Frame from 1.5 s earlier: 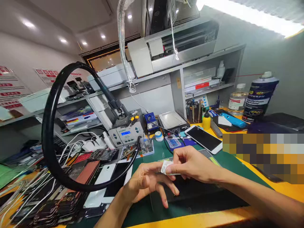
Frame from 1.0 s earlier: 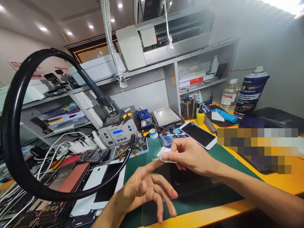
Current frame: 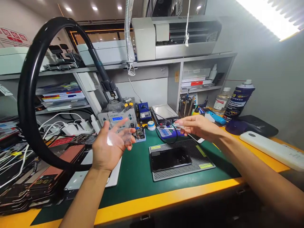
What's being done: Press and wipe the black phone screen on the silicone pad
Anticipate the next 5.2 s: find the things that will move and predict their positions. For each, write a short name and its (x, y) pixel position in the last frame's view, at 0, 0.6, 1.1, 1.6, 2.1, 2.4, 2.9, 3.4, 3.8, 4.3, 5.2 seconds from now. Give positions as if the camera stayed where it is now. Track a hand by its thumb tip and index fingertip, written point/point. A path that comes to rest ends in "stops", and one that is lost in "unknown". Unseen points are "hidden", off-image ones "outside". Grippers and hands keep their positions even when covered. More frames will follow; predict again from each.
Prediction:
clear glass screen panel: (119, 136) (110, 133) (98, 132) (96, 131) (153, 140) (172, 155) (170, 156) (170, 158) (170, 161) (171, 159) (171, 156)
small white wipe: (181, 129) (142, 134) (133, 139) (118, 149) stops
left hand: (108, 120)/(128, 120) (104, 121)/(121, 119) (85, 122)/(101, 117) (88, 124)/(98, 117) (148, 155)/(150, 138) (165, 170)/(166, 152) (161, 165)/(163, 146) (160, 166)/(161, 147) (158, 169)/(160, 147) (158, 167)/(162, 146) (158, 168)/(163, 145)
right hand: (178, 124)/(176, 125) (139, 134)/(143, 138) (134, 139)/(128, 138) (123, 147)/(118, 150) (168, 126)/(169, 130) (188, 135)/(185, 136) (198, 157)/(183, 140) (197, 165)/(179, 139) (196, 165)/(180, 139) (194, 166)/(179, 140) (193, 165)/(178, 141)

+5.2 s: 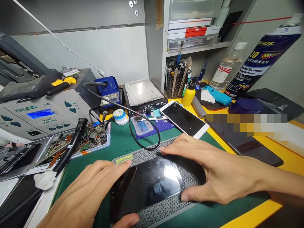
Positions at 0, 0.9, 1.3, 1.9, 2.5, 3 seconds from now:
right hand: (188, 202)/(160, 151) (184, 195)/(160, 154) (183, 193)/(161, 154) (183, 193)/(161, 152) (185, 195)/(161, 153) (185, 194)/(161, 154)

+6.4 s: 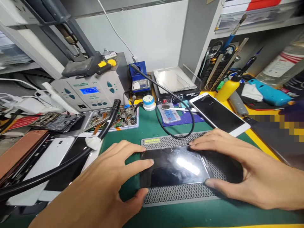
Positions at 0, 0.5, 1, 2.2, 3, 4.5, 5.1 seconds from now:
right hand: (210, 180)/(194, 150) (210, 182)/(199, 162) (211, 183)/(199, 163) (215, 191)/(193, 160) (222, 185)/(197, 152) (217, 188)/(195, 143) (216, 191)/(195, 147)

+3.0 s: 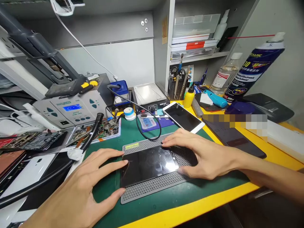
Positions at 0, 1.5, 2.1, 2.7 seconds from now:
right hand: (183, 170)/(163, 147) (179, 173)/(162, 140) (178, 175)/(164, 144) (180, 174)/(164, 145)

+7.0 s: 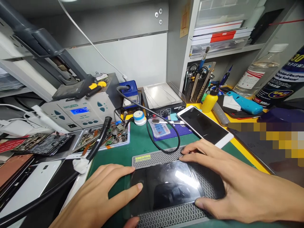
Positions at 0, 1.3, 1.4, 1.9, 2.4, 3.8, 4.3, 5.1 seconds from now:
left hand: (123, 205)/(141, 187) (123, 216)/(135, 167) (124, 215)/(135, 166) (129, 209)/(139, 170) (130, 204)/(140, 173) (127, 203)/(141, 182) (128, 205)/(141, 182) (130, 206)/(142, 179)

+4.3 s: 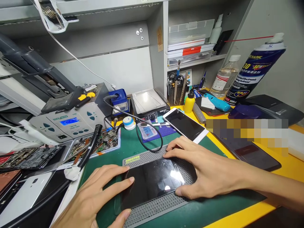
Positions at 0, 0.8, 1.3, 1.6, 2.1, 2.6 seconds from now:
left hand: (120, 203)/(131, 180) (121, 204)/(131, 177) (123, 204)/(132, 179) (122, 204)/(133, 182) (121, 204)/(134, 187) (120, 204)/(132, 182)

